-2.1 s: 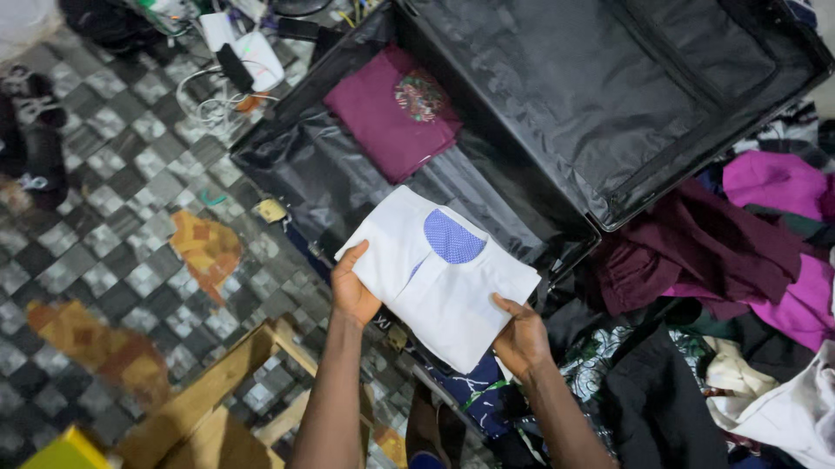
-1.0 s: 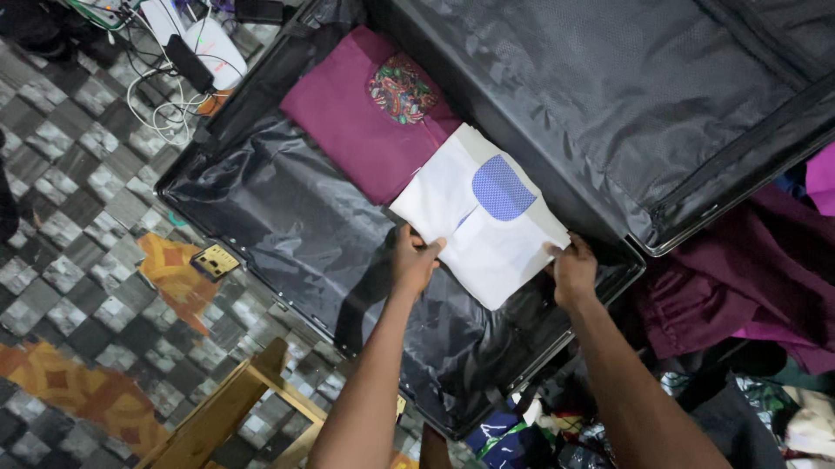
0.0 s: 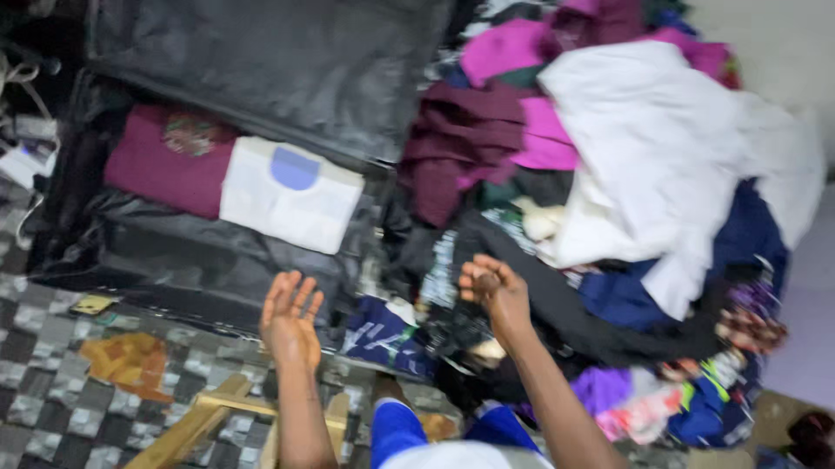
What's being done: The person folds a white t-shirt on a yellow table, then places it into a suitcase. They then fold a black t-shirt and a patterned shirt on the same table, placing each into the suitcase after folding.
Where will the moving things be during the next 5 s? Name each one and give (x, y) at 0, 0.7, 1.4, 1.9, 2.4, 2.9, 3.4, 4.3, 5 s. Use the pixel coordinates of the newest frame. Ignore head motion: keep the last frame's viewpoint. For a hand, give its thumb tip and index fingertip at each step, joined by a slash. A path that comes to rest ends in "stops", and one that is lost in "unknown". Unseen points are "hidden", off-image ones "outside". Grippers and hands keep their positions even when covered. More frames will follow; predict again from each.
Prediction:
loose bright white garment: (652, 143) (652, 143) (652, 143) (652, 143) (673, 160) (655, 243) (598, 237) (569, 240) (583, 247)
loose cream-white garment: (594, 228) (594, 228) (594, 228) (594, 228) (594, 228) (594, 228) (678, 258) (696, 244) (702, 271)
black t-shirt: hidden hidden hidden outside outside outside outside outside (726, 173)
left hand: (285, 285)/(283, 274) (611, 379)/(634, 366) (643, 407)/(655, 391) (761, 234)/(744, 228) (769, 225)/(736, 229) (728, 352)/(728, 344) (761, 279)/(684, 239) (673, 284)/(661, 243) (659, 292)/(657, 269)
right hand: (481, 271)/(477, 260) (830, 402)/(813, 379) outside (822, 308)/(800, 294) (741, 285)/(738, 265) (795, 239)/(815, 227) (683, 340)/(667, 321) (747, 301)/(743, 289) (724, 204)/(742, 185)

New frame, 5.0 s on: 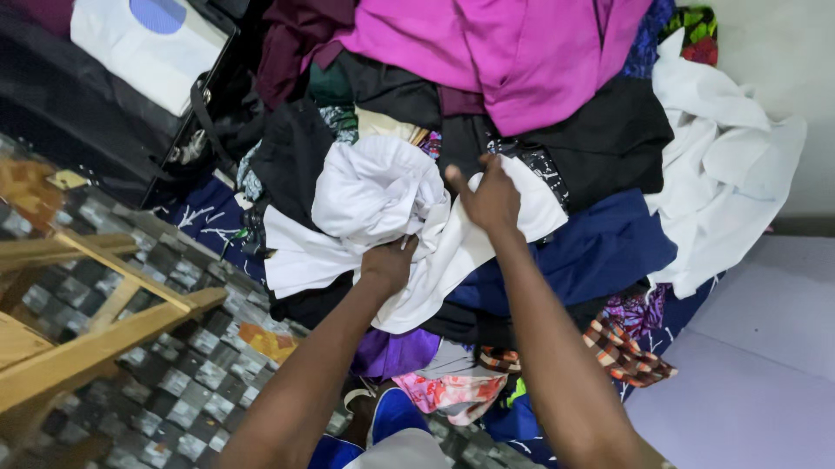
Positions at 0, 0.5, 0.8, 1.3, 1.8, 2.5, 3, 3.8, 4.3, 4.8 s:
loose bright white garment: (365, 202) (167, 264) stops
loose cream-white garment: (457, 248) (428, 164) stops
black t-shirt: (476, 141) (452, 240) (408, 318) (175, 363) outside hidden outside outside outside outside
left hand: (403, 261)/(415, 237) (336, 268)/(362, 260) (357, 275)/(377, 254) outside outside outside outside outside outside outside
right hand: (452, 174)/(487, 158) (444, 359)/(442, 341) (411, 442)/(402, 404) (364, 426)/(353, 404) outside unknown

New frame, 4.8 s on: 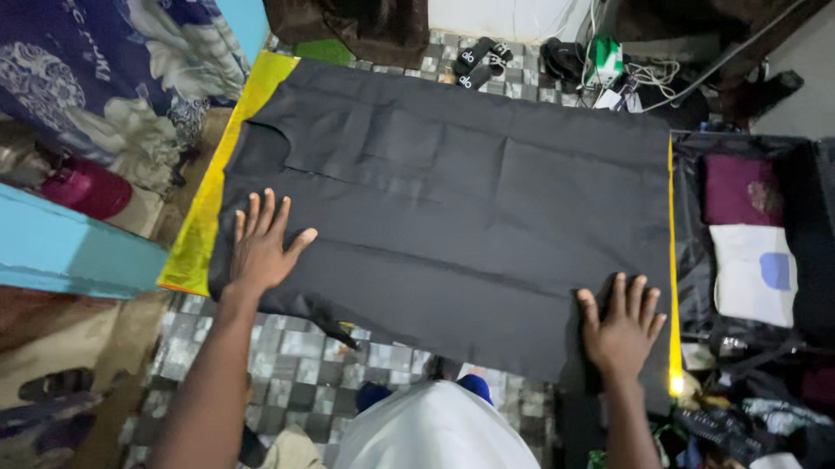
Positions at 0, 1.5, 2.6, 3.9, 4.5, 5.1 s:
black t-shirt: (450, 215) (436, 216) (444, 210) (432, 225) (445, 232) (433, 390)
left hand: (310, 233)/(279, 195) (336, 117)/(305, 89) (270, 272)/(253, 231) (250, 288)/(257, 264) (294, 268)/(253, 254) (171, 466)/(164, 442)
right hand: (583, 296)/(623, 275) (592, 137)/(625, 116) (604, 361)/(652, 334) (633, 379)/(633, 345) (646, 383)/(643, 353) outside

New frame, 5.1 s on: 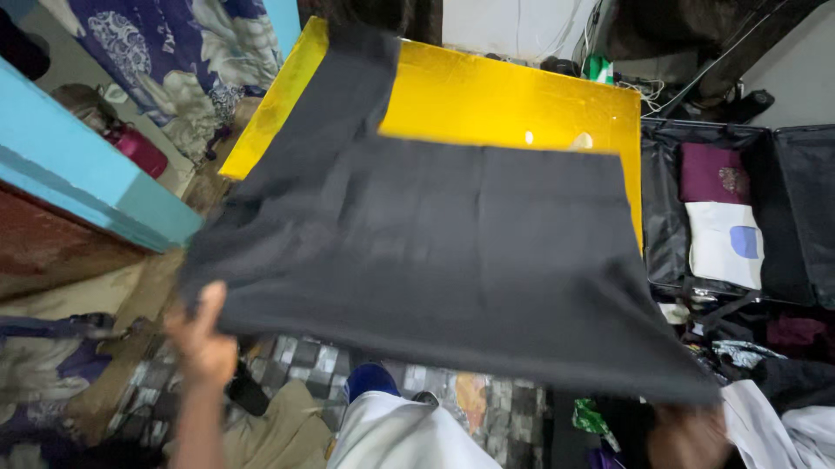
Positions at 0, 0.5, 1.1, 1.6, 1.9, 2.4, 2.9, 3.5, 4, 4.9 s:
black t-shirt: (437, 254) (446, 233) (448, 164) (444, 161) (439, 137) (438, 144) (441, 148) (459, 154) (498, 142) (469, 134)
left hand: (218, 290)/(211, 277) (156, 43)/(142, 17) (344, 86)/(347, 51) (349, 40)/(345, 46) (370, 46)/(357, 19) (352, 37)/(344, 33) (365, 72)/(343, 49) (350, 144)/(328, 121) (319, 185)/(295, 174) (283, 194)/(282, 202)
right hand: (667, 356)/(658, 347) (816, 245)/(790, 218) (586, 128)/(615, 123) (584, 123)/(615, 120) (586, 121)/(619, 120) (586, 142)/(615, 134) (576, 138)/(603, 125) (585, 207)/(610, 195) (607, 262)/(631, 229) (646, 270)/(644, 255)

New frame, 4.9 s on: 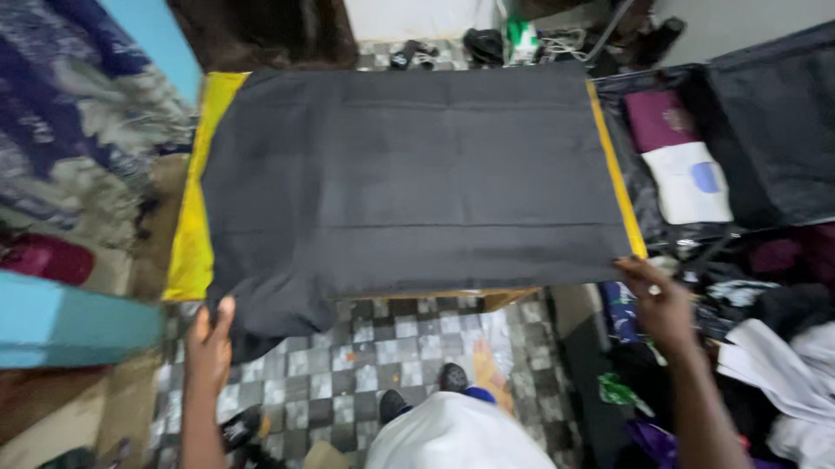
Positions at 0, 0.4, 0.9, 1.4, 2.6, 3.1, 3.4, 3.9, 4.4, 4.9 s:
black t-shirt: (411, 182) (394, 151) (407, 168) (418, 174) (409, 178) (403, 189) (411, 197) (410, 187) (440, 184) (397, 191)
left hand: (226, 306)/(229, 309) (176, 198)/(184, 191) (224, 208)/(231, 199) (254, 234)/(241, 212) (328, 214)/(323, 203) (406, 258)/(378, 217) (354, 284)/(336, 247) (269, 272)/(243, 253) (253, 221)/(222, 227) (287, 261)/(292, 250)
right hand: (628, 278)/(622, 263) (630, 209)/(638, 200) (600, 198)/(619, 177) (606, 197)/(621, 186) (623, 207)/(635, 208) (532, 236)/(567, 211) (559, 232)/(601, 210) (562, 220)/(596, 202) (331, 244)/(330, 237) (348, 193)/(343, 209)

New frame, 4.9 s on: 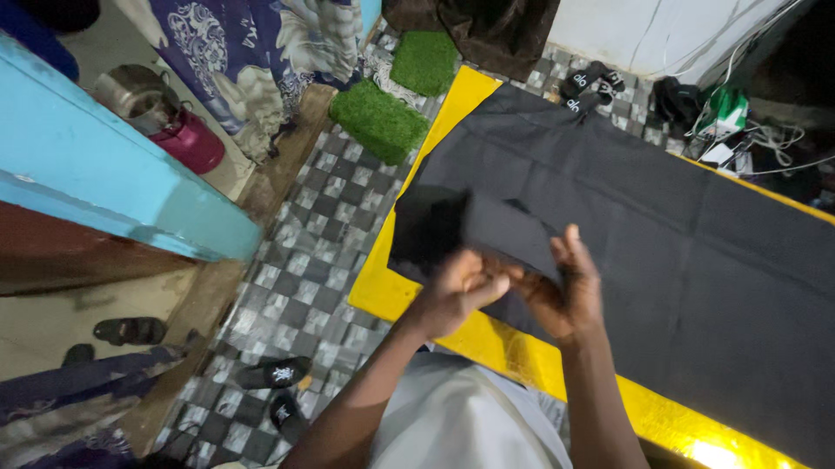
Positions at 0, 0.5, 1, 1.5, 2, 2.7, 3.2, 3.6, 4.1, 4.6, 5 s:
black t-shirt: (639, 267) (632, 258) (640, 249) (625, 254) (624, 242) (602, 236) (595, 232) (562, 234) (589, 235) (563, 244) (552, 272)
left hand: (490, 271)/(497, 261) (404, 258)/(398, 243) (390, 241)/(387, 233) (399, 234)/(390, 229) (459, 231)/(454, 225) (542, 285)/(541, 224) (531, 285)/(531, 229) (517, 298)/(517, 241) (525, 277)/(525, 227) (492, 157)/(481, 153) (451, 87)/(429, 72)
right hand: (569, 233)/(542, 238) (614, 263)/(624, 236) (614, 292)/(617, 256) (609, 325)/(611, 294) (618, 313)/(631, 288) (661, 311)/(688, 298) (709, 336)/(745, 336) (700, 341)/(738, 338) (693, 340)/(730, 340) (727, 304)/(740, 299) (736, 261)/(744, 236)

